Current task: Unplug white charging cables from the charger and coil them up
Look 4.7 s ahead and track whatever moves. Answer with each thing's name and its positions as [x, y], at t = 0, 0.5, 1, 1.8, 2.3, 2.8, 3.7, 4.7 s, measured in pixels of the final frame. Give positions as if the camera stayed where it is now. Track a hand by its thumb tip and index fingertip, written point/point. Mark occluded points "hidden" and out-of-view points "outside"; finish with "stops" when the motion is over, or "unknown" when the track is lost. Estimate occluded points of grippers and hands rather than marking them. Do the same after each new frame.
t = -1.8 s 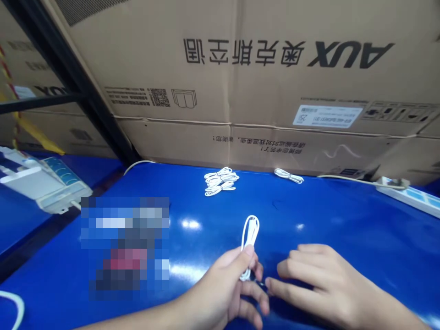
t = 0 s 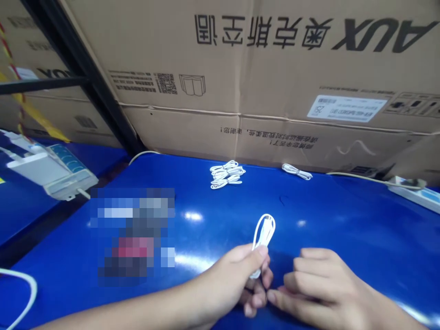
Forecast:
white charging cable: [261, 244] [262, 243] [262, 244] [247, 218] hidden hidden [279, 257] [288, 289]
black twist tie: hidden hidden hidden hidden [268, 267] [261, 254] [264, 245] hidden
left hand: [273, 246]/[270, 272] [274, 247]/[271, 271] [274, 248]/[271, 273] [261, 223]/[251, 245] unknown
right hand: [280, 293]/[295, 306] [286, 293]/[288, 304] [284, 292]/[289, 305] [288, 262]/[281, 270] [277, 260]/[270, 266] [270, 261]/[265, 270] [273, 248]/[270, 257] [285, 280]/[273, 296]

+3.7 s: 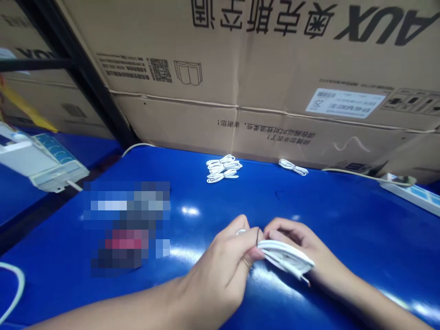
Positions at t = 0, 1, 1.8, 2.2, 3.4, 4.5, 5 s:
white charging cable: [272, 249] [279, 282] [282, 285] [266, 258] [268, 239] [268, 239] [262, 235]
black twist tie: [258, 238] hidden hidden hidden [272, 240] [269, 241] hidden
left hand: [257, 245]/[255, 271] [254, 275]/[258, 284] [272, 289]/[260, 288] [259, 257]/[254, 268] [278, 238]/[277, 238] [272, 236]/[258, 211] [275, 236]/[266, 238]
right hand: [266, 241]/[263, 250] [276, 271]/[264, 286] [267, 256]/[283, 273] [266, 247]/[275, 262] [279, 246]/[282, 249] [267, 251]/[262, 239] [272, 235]/[264, 231]

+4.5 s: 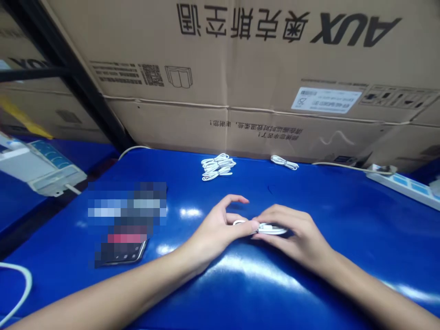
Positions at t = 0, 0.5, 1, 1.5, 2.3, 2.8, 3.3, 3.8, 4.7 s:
white charging cable: [260, 228] [254, 225] [243, 222] [254, 197] [216, 173] stops
white charging cable: [285, 163] [285, 163] [285, 163] [285, 163] [275, 160] [281, 169] [243, 206] [242, 206] [236, 195]
black twist tie: [285, 163] [285, 163] [285, 163] [285, 163] hidden hidden [242, 209] [241, 213] hidden
left hand: [262, 223]/[250, 203] [264, 223]/[257, 227] [256, 225]/[248, 230] [250, 220]/[241, 205] [243, 222]/[245, 211] [250, 221]/[248, 215] [263, 236]/[259, 209] [258, 223]/[255, 215] [241, 199]/[248, 191]
right hand: [257, 237]/[253, 227] [262, 223]/[256, 221] [259, 225]/[250, 221] [256, 197]/[253, 202] [255, 159]/[254, 159] [284, 172]/[283, 168] [244, 213]/[241, 215] [249, 212]/[246, 218] [264, 205]/[259, 206]

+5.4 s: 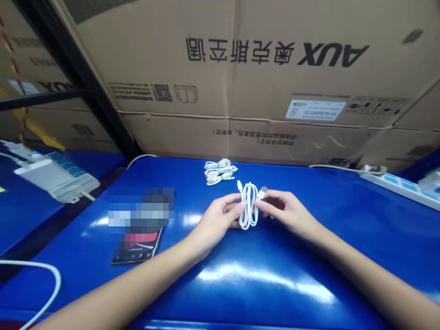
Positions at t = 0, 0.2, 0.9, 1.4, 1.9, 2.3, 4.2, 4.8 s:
white charging cable: [249, 205] [248, 205] [246, 207] [246, 243] [236, 272] [245, 305] hidden [279, 256]
left hand: [253, 205]/[255, 196] [250, 200]/[249, 197] [247, 198]/[240, 201] [249, 240]/[247, 250] [235, 280]/[250, 284] [189, 247]/[188, 252] unknown
right hand: [254, 203]/[255, 210] [256, 201]/[254, 201] [252, 205]/[254, 203] [256, 238]/[251, 237] [250, 288]/[237, 283] [304, 251]/[298, 242] unknown

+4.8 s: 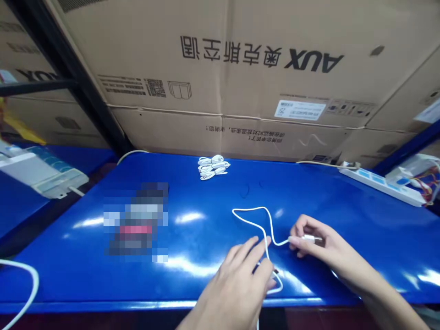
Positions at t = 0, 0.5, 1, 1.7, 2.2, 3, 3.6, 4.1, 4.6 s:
white charging cable: [267, 238] [256, 241] [262, 246] [252, 242] [243, 253] [225, 230] [223, 231] [226, 244] [232, 256]
left hand: [268, 283]/[271, 281] [263, 276]/[271, 277] [247, 266]/[261, 256] [250, 258]/[256, 251] [227, 227]/[236, 227] [243, 183]/[252, 187] [226, 207]/[223, 176] [220, 239]/[232, 226] [224, 249]/[233, 240]
right hand: [290, 239]/[300, 242] [268, 235]/[251, 229] [266, 236]/[255, 230] [243, 228]/[235, 220] [238, 230]/[237, 217] [234, 248]/[226, 225] [261, 206]/[263, 219] [240, 226]/[230, 196] [238, 224]/[224, 219]

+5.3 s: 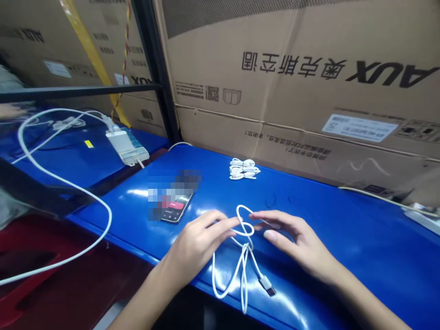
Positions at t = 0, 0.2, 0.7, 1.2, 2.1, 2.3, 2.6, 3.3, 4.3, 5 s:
white charging cable: [242, 252] [242, 250] [240, 234] [237, 231] [242, 247] [241, 248] [237, 250] [240, 248] [244, 242] [244, 255]
left hand: [232, 232]/[242, 222] [233, 234]/[237, 221] [227, 223]/[234, 212] [218, 218]/[231, 218] [235, 244]/[243, 219] [233, 241]/[234, 209] [236, 242]/[244, 232] [240, 254]/[246, 224] [234, 255]/[232, 249] [252, 275]/[232, 244]
right hand: [263, 233]/[251, 218] [251, 248]/[244, 223] [289, 203]/[287, 197] [322, 187]/[330, 184] [256, 233]/[247, 223] [258, 238]/[239, 229] [246, 254]/[230, 239] [241, 270]/[236, 234] [257, 256]/[254, 207] [248, 257]/[245, 219]

